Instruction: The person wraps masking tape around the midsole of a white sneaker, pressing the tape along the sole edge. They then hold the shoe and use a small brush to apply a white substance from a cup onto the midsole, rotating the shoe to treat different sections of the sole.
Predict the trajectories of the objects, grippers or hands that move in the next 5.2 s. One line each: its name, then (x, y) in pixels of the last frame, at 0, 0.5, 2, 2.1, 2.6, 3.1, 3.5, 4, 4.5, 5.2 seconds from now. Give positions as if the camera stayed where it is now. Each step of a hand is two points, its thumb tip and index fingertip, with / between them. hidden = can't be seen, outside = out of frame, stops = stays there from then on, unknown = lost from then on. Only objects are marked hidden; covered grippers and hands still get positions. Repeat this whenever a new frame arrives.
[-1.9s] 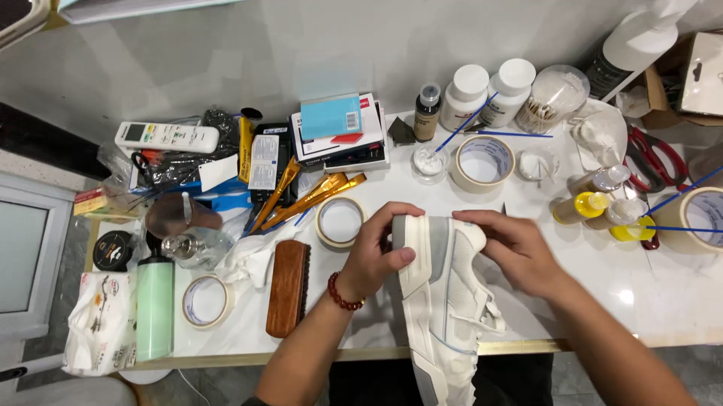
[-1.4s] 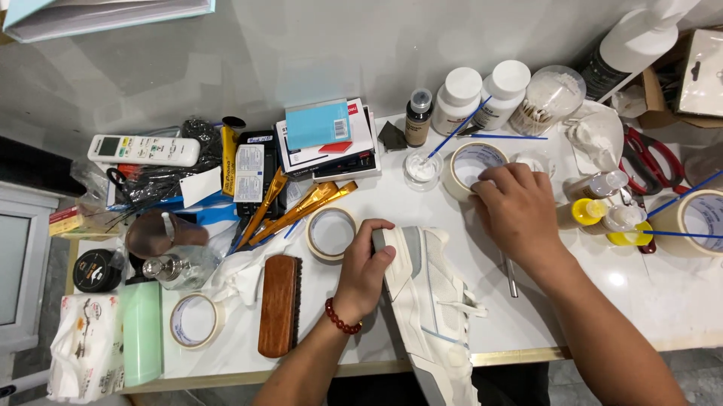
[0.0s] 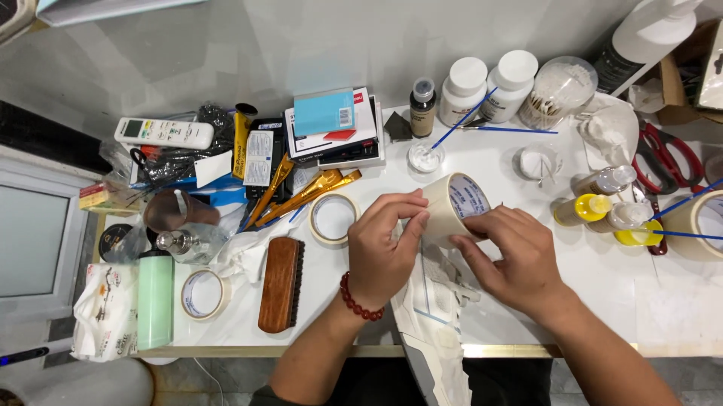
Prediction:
white sneaker with gray sole: (432, 321) (432, 321) (424, 326) (426, 324) (377, 324) (382, 309) (383, 302) (388, 298) (387, 303) (385, 305)
wide masking tape roll: (456, 205) (463, 240) (521, 298) (528, 300) (546, 342) (531, 351) (527, 349) (543, 340) (537, 334) (536, 338)
silver craft knife: (503, 246) (503, 246) (503, 246) (503, 246) (503, 246) (503, 246) (503, 246) (503, 246) (503, 246) (523, 242)
left hand: (425, 214)/(423, 210) (432, 230)/(429, 227) (412, 268)/(377, 221) (416, 267)/(392, 216) (427, 295)/(443, 259) (447, 343)/(429, 317) (440, 332)/(425, 338) (437, 319)/(426, 328) (432, 319)/(420, 324) (430, 319)/(418, 321)
right hand: (456, 240)/(466, 225) (468, 252)/(471, 233) (473, 260)/(476, 268) (473, 267)/(475, 271) (467, 331)/(482, 323) (457, 335)/(466, 326) (482, 350)/(475, 331) (488, 323)/(497, 330) (477, 321)/(508, 327) (475, 322)/(505, 324)

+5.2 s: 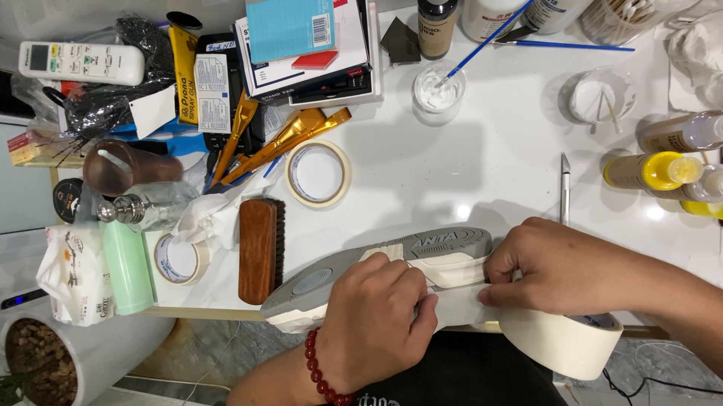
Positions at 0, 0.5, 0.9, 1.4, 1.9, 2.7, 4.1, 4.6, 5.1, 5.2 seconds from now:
wide masking tape roll: (560, 338) (560, 342) (559, 342) (562, 345) (567, 351) (566, 352) (569, 349) (569, 354) stops
silver craft knife: (565, 203) (590, 204) (599, 209) stops
left hand: (428, 302)/(413, 305) (430, 309)/(412, 311) (429, 307)/(414, 310) (427, 301)/(410, 305) (426, 311)/(409, 312) (420, 304)/(406, 308) (428, 302)/(409, 305) (427, 311)/(404, 311) stops
right hand: (485, 302)/(522, 307) (484, 307)/(523, 313) (484, 305)/(519, 313) (483, 305)/(520, 313) (483, 313)/(505, 316) (483, 305)/(509, 317) (484, 300)/(515, 313) (485, 310)/(512, 322) (484, 310)/(514, 319) (485, 309)/(504, 317)

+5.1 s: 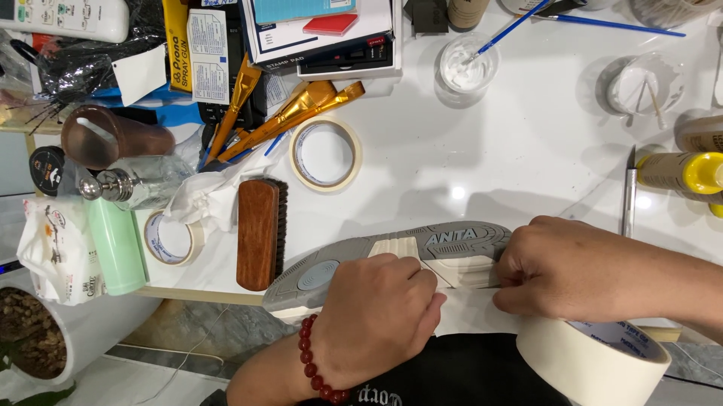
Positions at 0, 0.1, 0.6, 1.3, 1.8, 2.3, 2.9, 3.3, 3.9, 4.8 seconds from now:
wide masking tape roll: (593, 358) (595, 358) (592, 354) (592, 354) (595, 355) (597, 351) (595, 354) (586, 353) (596, 358) (607, 370)
left hand: (439, 304)/(414, 307) (439, 303)/(416, 308) (438, 300)/(417, 304) (439, 301)/(417, 305) (439, 302)/(418, 305) (438, 298)/(418, 304) (439, 302)/(417, 307) (440, 298)/(420, 307) (430, 318)/(440, 304) (466, 355)/(456, 303)
right hand: (502, 304)/(534, 314) (504, 303)/(522, 312) (502, 298)/(530, 313) (504, 297)/(527, 313) (505, 300)/(541, 316) (506, 302)/(540, 315) (505, 300)/(533, 316) (502, 293)/(537, 309) (505, 302)/(526, 315) (536, 361)/(584, 337)

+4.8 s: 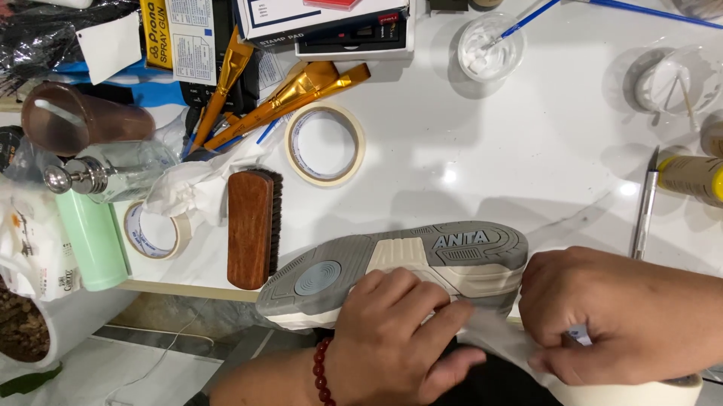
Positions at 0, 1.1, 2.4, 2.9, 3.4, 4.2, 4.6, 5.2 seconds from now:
wide masking tape roll: (619, 383) (598, 370) (591, 361) (592, 368) (577, 358) (575, 349) (571, 349) (572, 335)
left hand: (472, 363)/(464, 309) (445, 308)/(433, 305) (441, 305)/(435, 278) (433, 329)/(439, 306) (438, 326)/(443, 303) (414, 355)/(424, 306) (429, 363)/(451, 296) (451, 313)/(460, 258)
right hand: (544, 370)/(596, 348) (503, 312)/(525, 323) (501, 302)/(520, 314) (501, 314)/(524, 322) (496, 302)/(528, 316) (498, 298)/(532, 310) (507, 305)/(514, 303) (516, 289)/(522, 293)

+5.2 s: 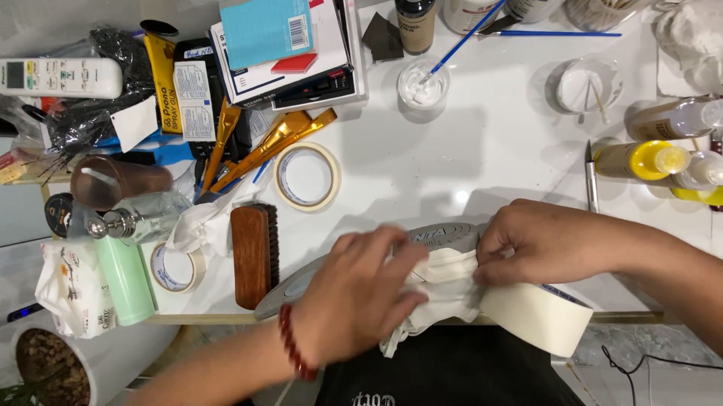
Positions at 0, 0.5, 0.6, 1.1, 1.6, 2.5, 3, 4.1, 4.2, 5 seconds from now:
white sneaker with gray sole: (378, 288) (392, 291) (398, 294) (389, 323) (364, 358) (386, 389) outside outside outside outside
wide masking tape roll: (537, 316) (550, 325) (556, 333) (543, 362) (533, 371) (520, 354) (536, 396) outside outside outside
left hand: (424, 306)/(425, 257) (439, 301)/(497, 229) (442, 304)/(494, 239) (439, 327)/(487, 264) (434, 353)/(467, 290) (424, 386)/(467, 332) outside/(469, 353) outside/(454, 382) outside/(451, 388) outside
right hand: (482, 280)/(492, 285) (495, 293)/(497, 294) (499, 301)/(502, 300) (504, 322)/(493, 320) (560, 372)/(498, 343) (520, 399)/(474, 364) outside outside outside outside

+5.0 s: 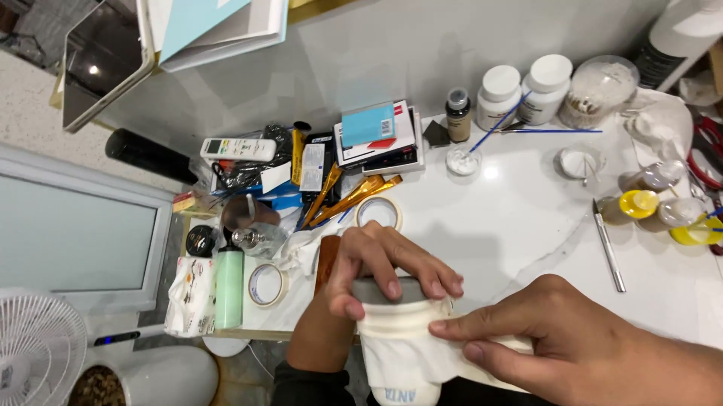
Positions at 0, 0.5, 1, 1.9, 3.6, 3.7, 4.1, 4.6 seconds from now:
white sneaker with gray sole: (403, 341) (370, 316) (358, 304) (345, 272) (437, 282) (440, 285) (434, 291) (438, 300)
wide masking tape roll: (508, 363) (459, 351) (446, 357) (368, 331) (433, 341) (437, 344) (441, 344) (440, 349)
left hand: (352, 316)/(386, 295) (365, 368)/(380, 287) (342, 303)/(364, 297) (318, 232)/(327, 190) (430, 320)/(428, 306) (432, 320)/(428, 312) (433, 313)/(428, 313) (430, 325)/(434, 317)
right hand: (478, 353)/(438, 334) (424, 353)/(400, 317) (446, 368)/(414, 318) (381, 380)/(366, 324) unknown

